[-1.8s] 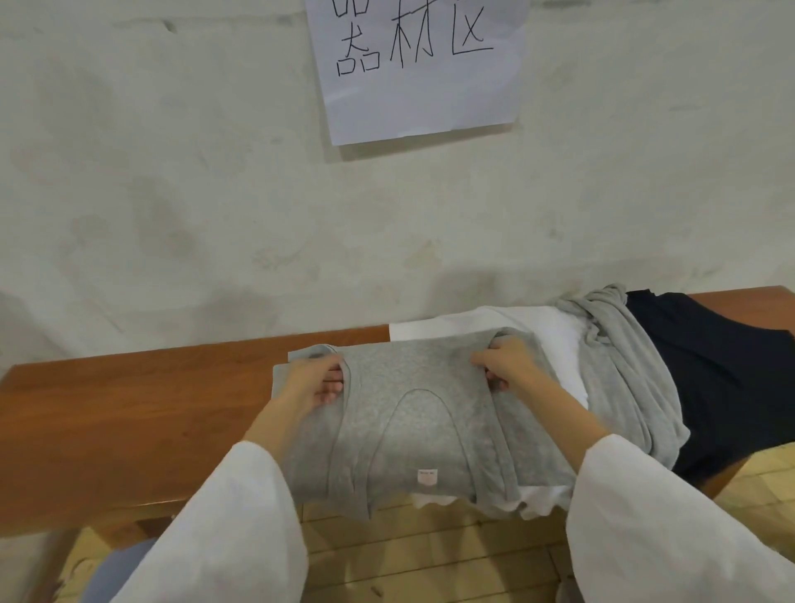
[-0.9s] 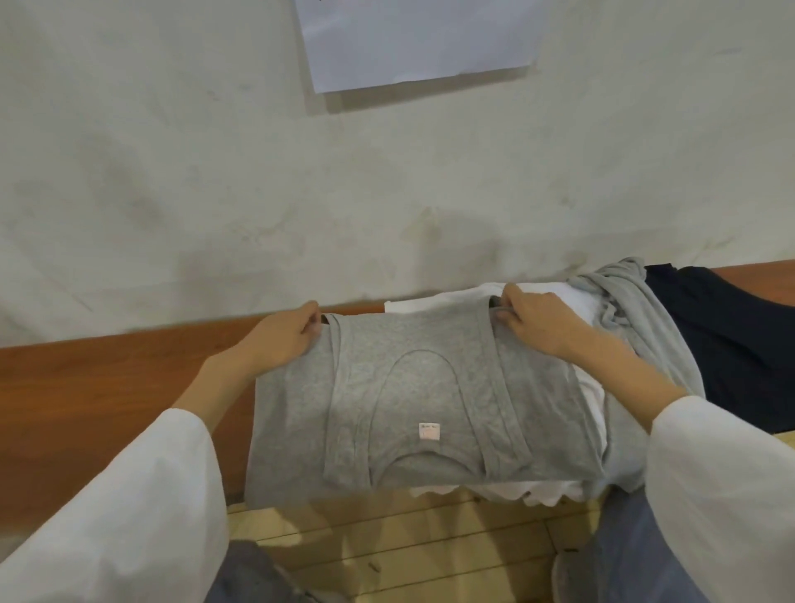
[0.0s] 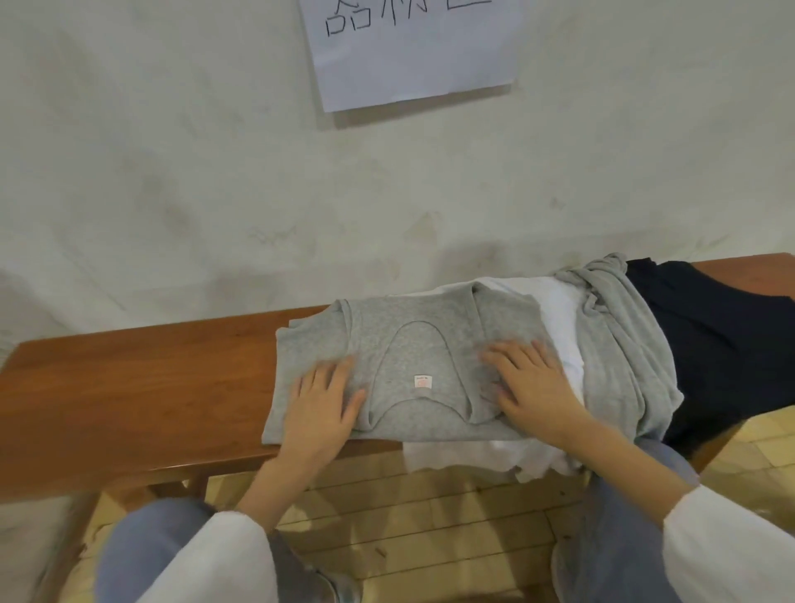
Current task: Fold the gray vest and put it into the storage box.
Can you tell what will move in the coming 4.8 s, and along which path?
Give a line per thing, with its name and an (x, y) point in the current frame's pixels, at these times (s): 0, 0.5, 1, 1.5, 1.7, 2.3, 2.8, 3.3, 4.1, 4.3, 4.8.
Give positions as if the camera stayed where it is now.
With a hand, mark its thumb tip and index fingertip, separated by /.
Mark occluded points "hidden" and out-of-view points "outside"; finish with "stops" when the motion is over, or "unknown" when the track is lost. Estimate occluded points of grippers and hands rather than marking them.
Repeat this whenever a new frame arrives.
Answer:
gray vest with label: (416, 367) (418, 368) (422, 372) (430, 373) (419, 375) (418, 376) (408, 372) (352, 371) (352, 377) (353, 376) (334, 379)
left hand: (357, 389)/(348, 359) (353, 418)/(358, 418) (300, 312)/(297, 336) (315, 331)/(303, 309) (337, 342)/(320, 318) (581, 431)/(556, 356) (547, 326)/(546, 309) (334, 369)/(333, 357) (326, 407)/(331, 363) (325, 408)/(329, 363) (274, 416)/(278, 372)
right hand: (497, 386)/(484, 362) (487, 402)/(475, 402) (366, 347)/(369, 320) (329, 344)/(334, 312) (403, 334)/(394, 313) (534, 348)/(547, 358) (535, 364)/(565, 358) (337, 310)/(347, 289) (341, 301)/(344, 303) (339, 303)/(338, 305) (286, 312)/(288, 309)

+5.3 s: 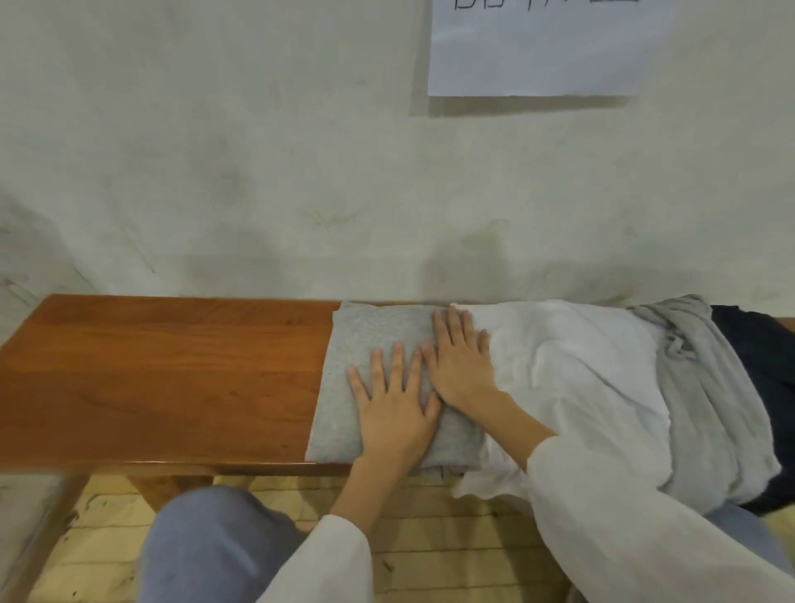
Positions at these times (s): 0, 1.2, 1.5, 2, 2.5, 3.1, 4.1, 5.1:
gray vest with label: (395, 385) (429, 404) (709, 371) outside outside outside outside outside
left hand: (436, 394)/(412, 362) (451, 392)/(449, 356) (594, 382)/(586, 355) outside outside outside outside outside
right hand: (427, 341)/(440, 309) (448, 352)/(445, 360) (610, 317)/(594, 318) outside outside outside outside outside

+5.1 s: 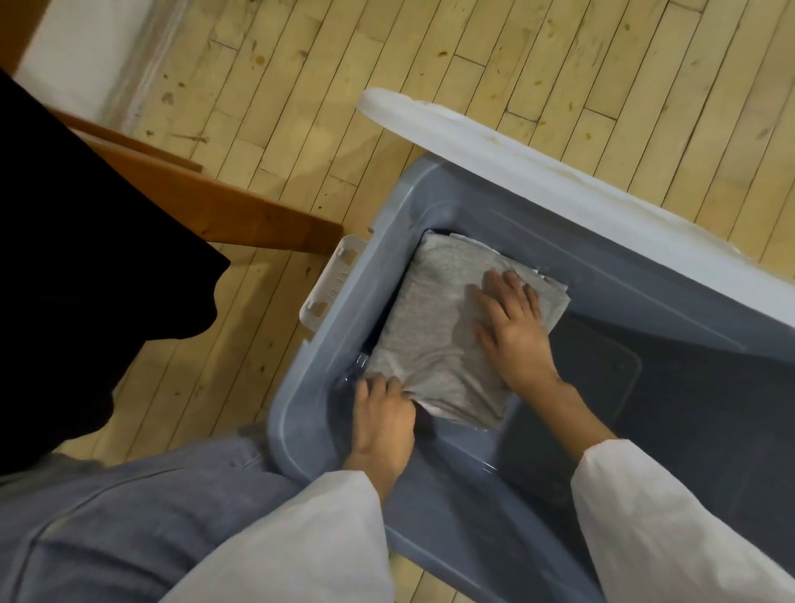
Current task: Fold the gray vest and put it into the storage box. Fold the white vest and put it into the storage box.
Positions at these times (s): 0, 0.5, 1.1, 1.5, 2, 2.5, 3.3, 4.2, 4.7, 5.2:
gray vest with label: (462, 329) (469, 326) (471, 327) (463, 335) (472, 363) (472, 363) hidden hidden hidden hidden
left hand: (400, 411)/(401, 393) (430, 429)/(449, 414) (407, 395)/(395, 364) (391, 393)/(382, 340) (433, 353)/(429, 326) unknown
right hand: (478, 319)/(483, 294) (480, 402)/(492, 409) (491, 355)/(491, 334) (422, 275)/(432, 234) (444, 289)/(445, 268) unknown

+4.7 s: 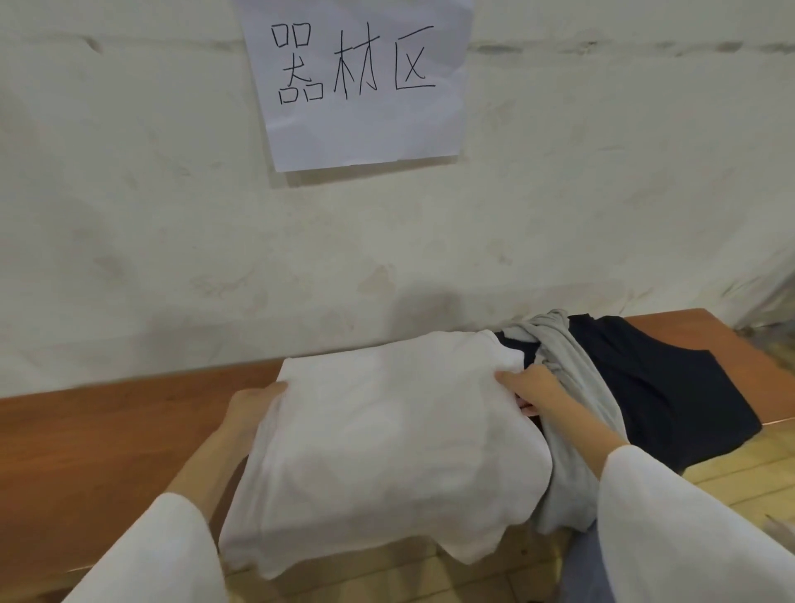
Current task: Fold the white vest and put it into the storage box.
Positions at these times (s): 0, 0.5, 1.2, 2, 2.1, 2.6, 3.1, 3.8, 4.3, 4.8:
white vest: (391, 441) (351, 439) (354, 479) (351, 495) (354, 502) (360, 484) (348, 439) (332, 422) (331, 300) (370, 462)
left hand: (291, 390)/(293, 400) (188, 386)/(195, 381) (226, 471)/(240, 475) (207, 566)/(240, 544) (213, 582)/(245, 542) (198, 548)/(228, 487) (174, 409)/(197, 420) (201, 472)/(213, 462) (158, 231)/(154, 243) (215, 503)/(210, 501)
right hand: (499, 374)/(512, 386) (449, 311)/(453, 323) (477, 428)/(488, 437) (467, 541)/(461, 531) (466, 524)/(460, 517) (502, 449)/(487, 427) (478, 361)/(476, 385) (460, 383)/(467, 403) (485, 213)/(503, 230) (512, 477)/(504, 451)

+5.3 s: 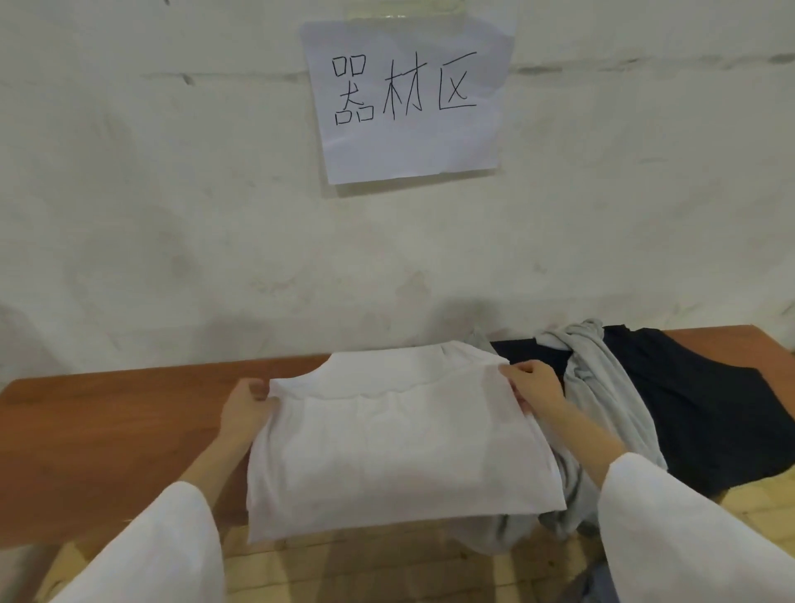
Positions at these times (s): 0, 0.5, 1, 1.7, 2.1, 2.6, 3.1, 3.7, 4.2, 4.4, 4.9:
white vest: (400, 441) (404, 436) (406, 435) (399, 437) (401, 451) (406, 442) (402, 446) (405, 418) (408, 400) (402, 392) (397, 434)
left hand: (279, 398)/(264, 389) (260, 377)/(261, 379) (269, 386)/(257, 389) (237, 494)/(247, 490) (237, 496)/(239, 492) (344, 356)/(327, 356) (358, 359)/(361, 357) (346, 296)/(340, 296) (340, 259)/(341, 256) (332, 228)/(326, 223) (345, 467)/(347, 467)
right hand: (501, 368)/(508, 374) (515, 351)/(513, 345) (513, 361)/(527, 352) (542, 455)/(549, 483) (554, 465)/(561, 479) (419, 325)/(427, 336) (419, 356)/(428, 362) (425, 285)/(428, 281) (424, 242)/(424, 237) (444, 226)/(435, 206) (455, 431)/(446, 416)

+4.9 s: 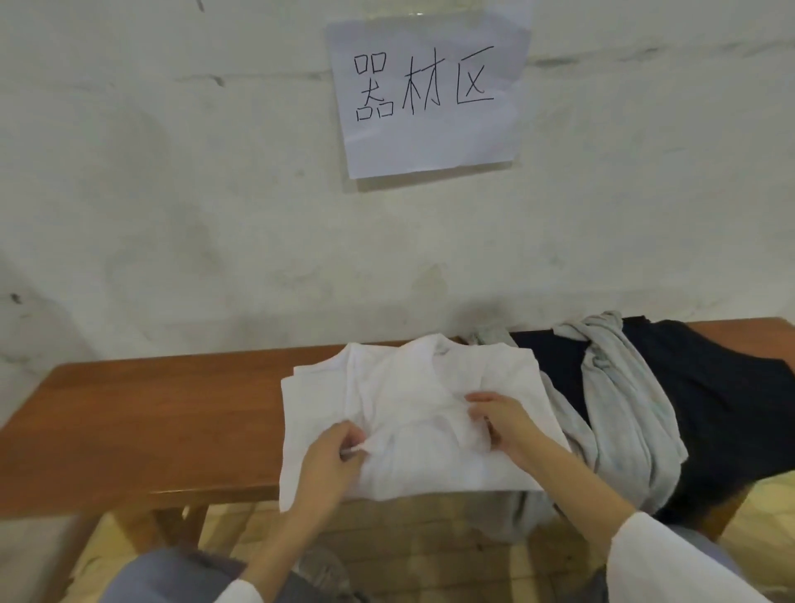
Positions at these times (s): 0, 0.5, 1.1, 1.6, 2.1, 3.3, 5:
white vest: (416, 416) (418, 419) (418, 422) (410, 424) (383, 406) (391, 397) (327, 392)
left hand: (366, 447)/(368, 446) (364, 485)/(364, 470) (369, 466)/(354, 457) (314, 376)/(304, 356) (292, 357)/(279, 357) (326, 408)/(315, 382) (321, 371)/(340, 366)
right hand: (472, 415)/(464, 400) (463, 445)/(470, 453) (493, 462)/(494, 462) (439, 339)/(442, 330) (395, 328)/(404, 321) (473, 382)/(467, 354) (326, 307)/(327, 304)

